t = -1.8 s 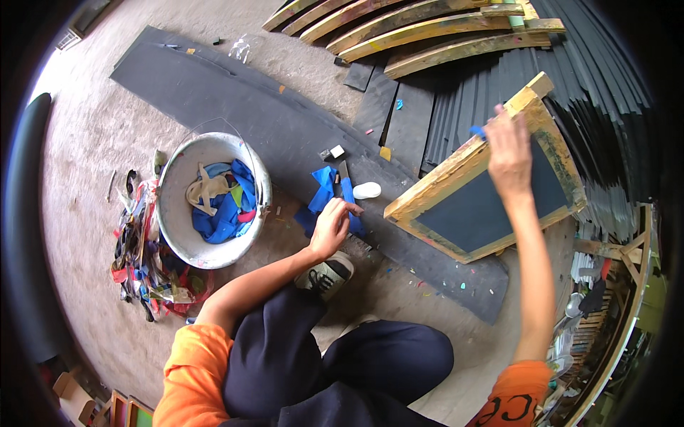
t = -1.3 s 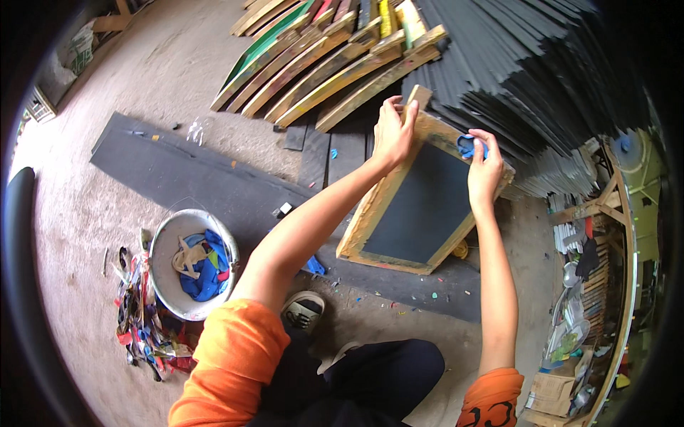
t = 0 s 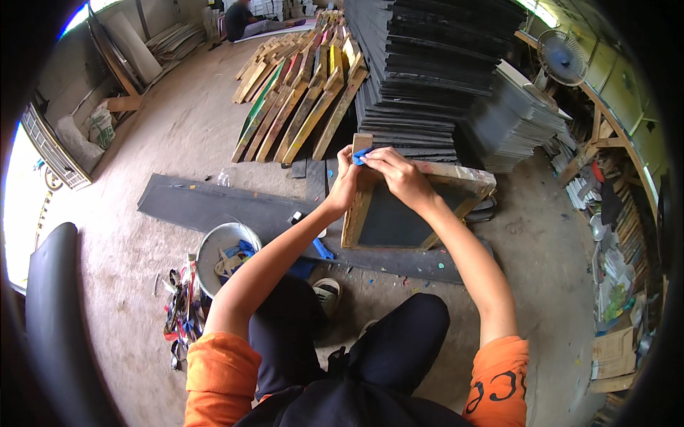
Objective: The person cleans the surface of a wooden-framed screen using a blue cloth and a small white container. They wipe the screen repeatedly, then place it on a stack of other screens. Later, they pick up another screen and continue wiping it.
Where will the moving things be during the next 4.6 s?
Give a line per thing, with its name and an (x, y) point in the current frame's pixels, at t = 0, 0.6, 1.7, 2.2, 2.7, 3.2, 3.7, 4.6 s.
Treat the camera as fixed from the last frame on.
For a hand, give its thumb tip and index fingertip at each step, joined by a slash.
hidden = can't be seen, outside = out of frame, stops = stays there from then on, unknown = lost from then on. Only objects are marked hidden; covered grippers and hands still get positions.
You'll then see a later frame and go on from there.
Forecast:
wooden-framed screen: (406, 208) (404, 206) (402, 201) (399, 197) (389, 186) (390, 179) (387, 181) (395, 180)
blue cloth: (361, 157) (443, 155) (478, 158) (487, 155) (451, 198) (430, 240) (415, 226) (426, 154)
left hand: (357, 160)/(356, 146) (362, 152)/(354, 142) (370, 147)/(351, 135) (368, 139)/(351, 129) (357, 124)/(342, 118) (357, 119)/(348, 111) (353, 138)/(343, 119) (351, 190)/(345, 181)
right hand: (384, 169)/(368, 160) (433, 180)/(433, 163) (487, 175)/(487, 162) (487, 173)/(487, 166) (452, 200)/(453, 194) (427, 244)/(432, 238) (390, 238)/(412, 229) (394, 168)/(424, 156)

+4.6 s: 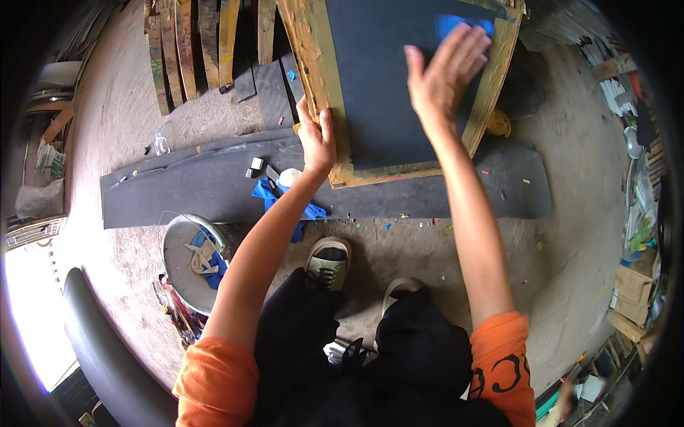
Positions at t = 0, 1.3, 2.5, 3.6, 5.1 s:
blue cloth: (464, 28) (407, 133) (378, 218) (319, 213) (319, 213)
blue cloth: (264, 193) (264, 193) hidden (267, 196) (321, 183)
left hand: (324, 108)/(311, 94) (316, 116)/(296, 97) (329, 226)/(337, 226) (258, 202)/(253, 197) (248, 212)/(241, 193)
right hand: (398, 55)/(458, 32) (423, 135)/(415, 132) (410, 211)/(416, 200) (317, 199)/(312, 184) (310, 180)/(309, 170)

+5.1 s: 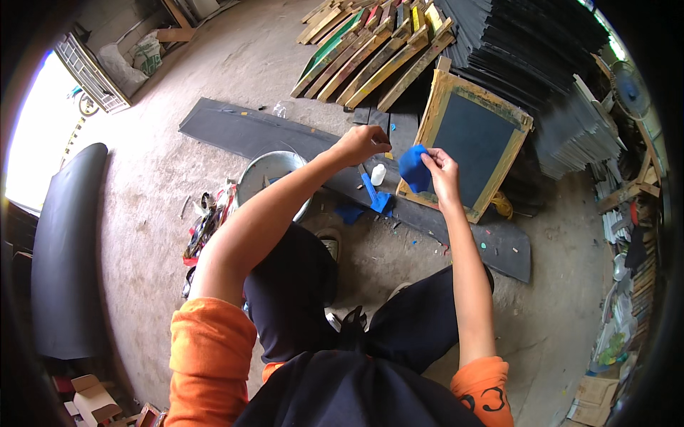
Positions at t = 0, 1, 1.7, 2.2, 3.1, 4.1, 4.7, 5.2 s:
blue cloth: (415, 168) (417, 154) (423, 159) (406, 167) (412, 166) (467, 134) (466, 119) (479, 116)
small white bottle: (378, 174) (385, 159) (400, 127) (398, 147) (406, 145) (389, 182) stops
left hand: (389, 150)/(385, 143) (383, 164)/(379, 148) (405, 135)/(397, 119) (397, 161)/(395, 140) (397, 158)/(399, 138) (400, 151)/(398, 142) (423, 126)/(422, 123) (423, 126)/(422, 122)
right hand: (422, 153)/(420, 152) (416, 148)/(420, 147) (429, 147)/(428, 145) (420, 148)/(414, 146) (426, 146)/(421, 145) (474, 128)/(476, 128) (439, 140)/(455, 117) (453, 128)/(468, 111)

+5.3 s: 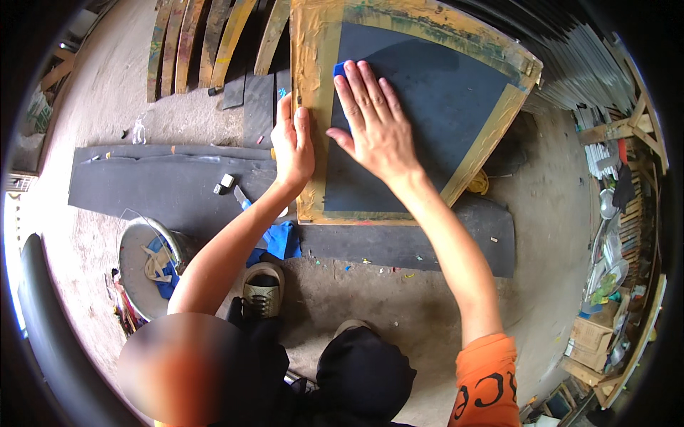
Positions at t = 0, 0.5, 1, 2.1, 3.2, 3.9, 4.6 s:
wooden-framed screen: (406, 115) (408, 114) (405, 112) (392, 114) stops
blue cloth: (342, 70) (334, 28) (338, 56) (435, 60) (418, 127) (405, 90) (450, 92)
left hand: (301, 106)/(300, 95) (302, 106)/(298, 94) (319, 109)/(302, 93) (308, 108)/(291, 98) stops
right hand: (345, 110)/(374, 60) (337, 70)/(349, 26) (336, 102)/(345, 59) (406, 94)/(444, 71) (390, 152)/(428, 120) (396, 129)/(413, 99) (402, 119)/(438, 91)

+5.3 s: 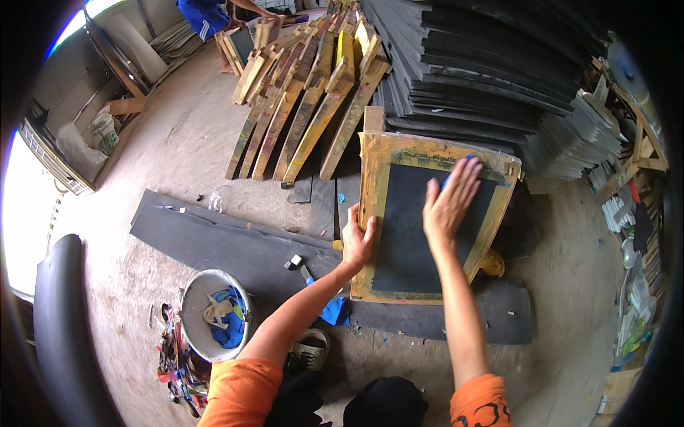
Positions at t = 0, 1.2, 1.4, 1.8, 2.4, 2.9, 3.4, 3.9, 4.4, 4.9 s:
wooden-framed screen: (433, 224) (438, 220) (437, 221) (440, 218) (435, 224) (426, 222) (424, 223) (424, 219) (417, 213) (419, 212)
blue cloth: (462, 167) (393, 222) (389, 223) (383, 224) (399, 280) (416, 283) (418, 275) (436, 270) (444, 247) (477, 196)
left hand: (374, 217)/(363, 207) (374, 217)/(367, 206) (366, 215)/(368, 208) (363, 215)/(373, 213) (362, 227)/(366, 221) (358, 225)/(363, 228) (357, 226)/(361, 222) (355, 225)/(355, 221) (349, 225)/(344, 215) (345, 226)/(337, 216)
right hand: (428, 187)/(458, 165) (379, 254)/(389, 229) (386, 278)/(389, 254) (371, 256)/(377, 230) (381, 281)/(407, 266) (391, 278)/(427, 269) (398, 271)/(430, 263) (418, 260)/(455, 259) (427, 244)/(463, 241) (454, 193)/(494, 194)

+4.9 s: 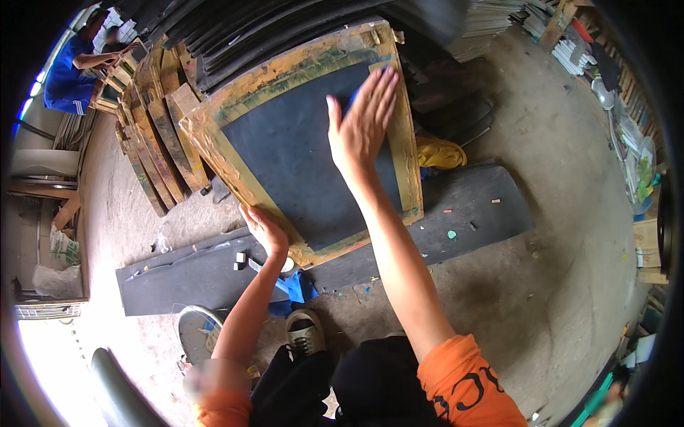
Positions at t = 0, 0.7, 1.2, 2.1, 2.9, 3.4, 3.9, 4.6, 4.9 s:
blue cloth: (358, 94) (388, 205) hidden hidden hidden hidden hidden (230, 152) (257, 201)
left hand: (247, 208)/(242, 200) (246, 206)/(247, 199) (240, 207)/(233, 200) (245, 208)/(254, 204) (255, 203)/(263, 199) (262, 219)/(268, 206) (234, 227)/(248, 218) (229, 231)/(243, 223) (203, 210)/(217, 200)
right hand: (328, 107)/(380, 80) (364, 204)/(404, 187) (356, 199)/(397, 193) (295, 180)/(328, 144) (335, 207)/(301, 195) (329, 236)/(299, 232) (340, 248)/(314, 253) (239, 155)/(214, 129) (261, 198)/(240, 166)

